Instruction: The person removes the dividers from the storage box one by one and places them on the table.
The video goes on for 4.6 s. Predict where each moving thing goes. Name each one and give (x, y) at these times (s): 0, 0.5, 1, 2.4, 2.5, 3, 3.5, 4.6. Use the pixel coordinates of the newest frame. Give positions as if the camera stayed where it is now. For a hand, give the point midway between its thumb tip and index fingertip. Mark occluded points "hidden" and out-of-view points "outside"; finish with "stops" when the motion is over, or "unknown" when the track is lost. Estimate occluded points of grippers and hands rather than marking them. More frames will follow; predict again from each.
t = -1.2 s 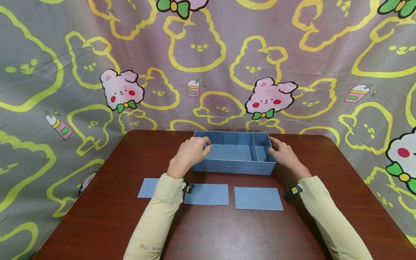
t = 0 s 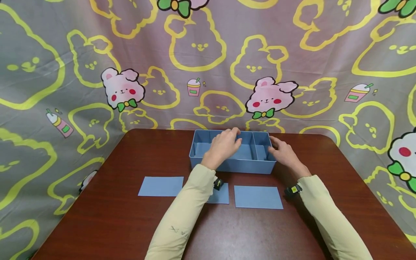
left hand: (241, 137) (247, 138) (254, 141) (257, 146) (258, 147) (260, 154) stops

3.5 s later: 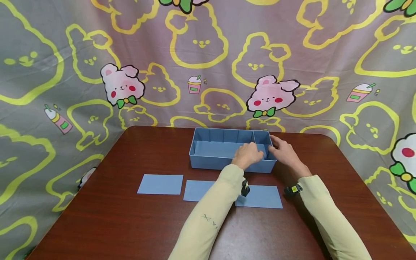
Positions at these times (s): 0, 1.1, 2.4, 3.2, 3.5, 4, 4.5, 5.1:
blue plastic divider: (255, 145) (255, 144) (257, 140) (257, 135) (257, 132) (254, 127) (252, 129) (245, 124)
left hand: (259, 156) (259, 154) (260, 150) (260, 145) (260, 142) (255, 135) (249, 132) (239, 130)

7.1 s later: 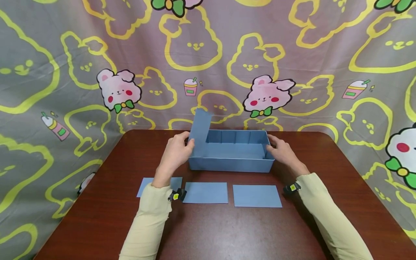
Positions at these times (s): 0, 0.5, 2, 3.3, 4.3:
blue plastic divider: (200, 133) (192, 139) (167, 154) (162, 163) hidden
left hand: (193, 143) (185, 142) (159, 152) (160, 157) unknown

